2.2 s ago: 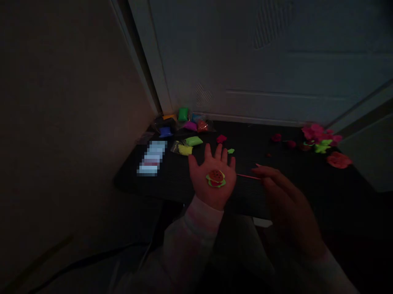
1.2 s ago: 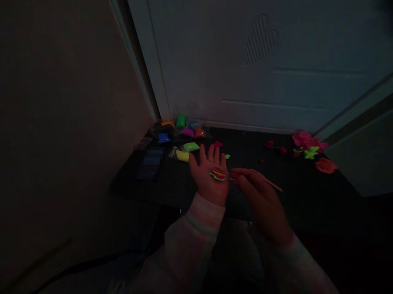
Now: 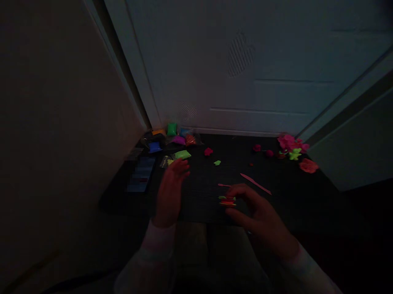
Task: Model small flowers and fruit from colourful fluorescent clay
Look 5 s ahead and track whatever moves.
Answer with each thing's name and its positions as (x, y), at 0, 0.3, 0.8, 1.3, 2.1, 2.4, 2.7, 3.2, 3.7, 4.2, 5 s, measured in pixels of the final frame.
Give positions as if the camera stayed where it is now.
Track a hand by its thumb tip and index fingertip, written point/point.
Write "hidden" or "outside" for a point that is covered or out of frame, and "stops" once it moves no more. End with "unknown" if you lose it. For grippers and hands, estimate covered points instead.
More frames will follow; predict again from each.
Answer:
small clay hamburger: (227, 202) (244, 186) (279, 173) (285, 172) (279, 163) (277, 166) (279, 167) (281, 168) (283, 167) (287, 164) (283, 161)
left hand: (170, 170)/(179, 161) (128, 168)/(136, 161) unknown
right hand: (226, 211)/(226, 199) (242, 193)/(240, 187) (281, 181)/(267, 174) (293, 183)/(272, 176) (276, 162)/(276, 167) (281, 165)/(279, 166) (284, 172)/(292, 168) (276, 170)/(287, 161) (279, 168)/(287, 159) (282, 164)/(290, 157) (231, 189)/(229, 183)

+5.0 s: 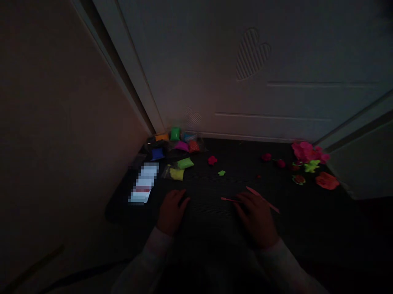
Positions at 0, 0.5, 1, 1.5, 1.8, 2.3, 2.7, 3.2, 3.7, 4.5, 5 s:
thin pink sculpting stick: (234, 201) (234, 199) (234, 200) (235, 200) (234, 199) (235, 196) (246, 189) stops
pink plastic clay knife: (263, 199) (263, 199) (263, 199) (263, 199) (263, 199) (263, 199) (272, 194) stops
left hand: (187, 198)/(186, 191) (175, 191)/(175, 192) (184, 191)/(185, 192) (181, 193)/(183, 191) (190, 192)/(188, 185) (214, 175)/(210, 179) (208, 174)/(207, 177) (201, 171)/(205, 165) (204, 172)/(206, 166) (210, 176)/(208, 177) (208, 175)/(210, 175)
right hand: (236, 205)/(235, 197) (235, 201)/(233, 200) (236, 201)/(233, 201) (236, 200)/(233, 200) (236, 201)/(233, 200) (237, 200)/(234, 200) (247, 192)/(244, 192) stops

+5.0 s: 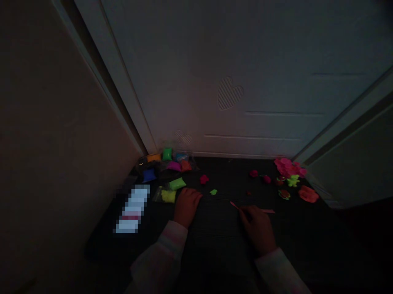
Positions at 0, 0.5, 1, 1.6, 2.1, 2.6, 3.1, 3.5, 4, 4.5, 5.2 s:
thin pink sculpting stick: (239, 209) (239, 209) (239, 210) (239, 211) (239, 209) (241, 208) (248, 218) stops
light green clay packet: (177, 184) (176, 183) (179, 178) (166, 160) stops
yellow clay packet: (168, 196) (168, 196) (168, 196) (168, 196) (168, 196) (168, 196) (173, 196) (176, 200) (194, 198) (199, 193) (194, 193)
left hand: (201, 196)/(203, 196) (190, 191)/(192, 183) (177, 182)/(181, 174) (166, 165)/(169, 162) (153, 183)/(154, 182) (199, 187)/(200, 177) (168, 193)/(162, 188) (166, 193)/(165, 195) (184, 193)/(183, 195) (183, 194)/(189, 193) (184, 194)/(183, 187)
right hand: (240, 211)/(238, 211) (241, 211)/(238, 211) (239, 211)/(237, 211) (240, 211)/(237, 210) (240, 212)/(237, 211) (242, 210)/(238, 209) (207, 210)/(202, 208) (187, 209)/(184, 200) (193, 200)/(193, 193) (201, 193)/(202, 187) (200, 194)/(198, 184)

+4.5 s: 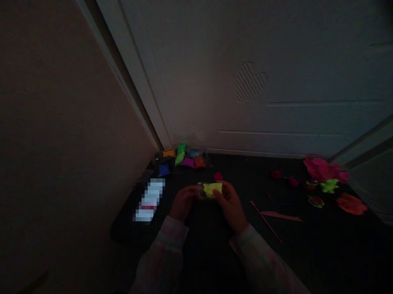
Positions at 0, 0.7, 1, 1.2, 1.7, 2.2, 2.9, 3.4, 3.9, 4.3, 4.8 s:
yellow clay packet: (212, 190) (207, 190) (191, 177) (192, 187) (194, 190) stops
magenta clay lump: (218, 176) (218, 176) (218, 176) (218, 176) (218, 176) (218, 176) (218, 176) (218, 177) (217, 181) (215, 182) (213, 183)
left hand: (196, 190)/(201, 189) (197, 190)/(196, 183) (174, 178)/(179, 177) (184, 182)/(183, 181) (179, 184)/(177, 179) (178, 184)/(179, 182) (184, 186)/(181, 183) (182, 185)/(180, 185) (197, 187)/(194, 179) (221, 186)/(220, 181) (217, 184)/(217, 182)
right hand: (214, 191)/(216, 184) (213, 191)/(211, 181) (230, 188)/(228, 183) (225, 191)/(222, 191) (228, 187)/(225, 186) (232, 191)/(225, 185) (249, 182)/(246, 179) (221, 184)/(221, 173) (218, 183)/(216, 179) (224, 191)/(222, 180) (233, 186)/(228, 187)

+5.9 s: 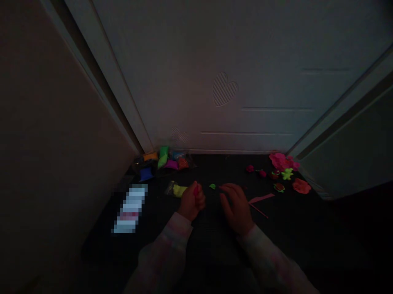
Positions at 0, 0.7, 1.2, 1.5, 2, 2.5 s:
magenta clay lump: (197, 193) (204, 202) (205, 201) (205, 201) (205, 200) hidden
left hand: (199, 181)/(199, 192) (200, 186)/(209, 177) (204, 185)/(218, 184) (206, 186)/(209, 197) (204, 185)/(208, 194) (215, 195)/(214, 185)
right hand: (221, 196)/(219, 188) (201, 203)/(197, 190) (208, 205)/(200, 190) (212, 201)/(212, 189) (218, 199)/(217, 190) (203, 211)/(198, 196)

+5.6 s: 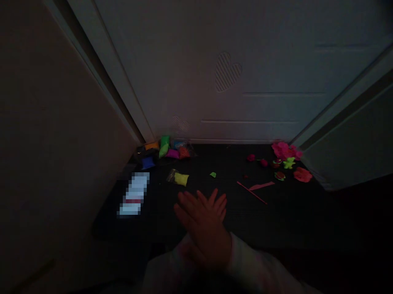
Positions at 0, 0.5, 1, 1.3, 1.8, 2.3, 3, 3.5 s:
magenta clay lump: hidden hidden hidden (212, 230) hidden hidden (203, 206) (210, 192)
right hand: (176, 254)/(170, 209) (194, 246)/(189, 205) (209, 228)/(215, 195) (212, 221)/(216, 194) (219, 219)/(219, 191) (237, 196)/(227, 188) (215, 201)/(209, 200) (221, 199)/(218, 193)

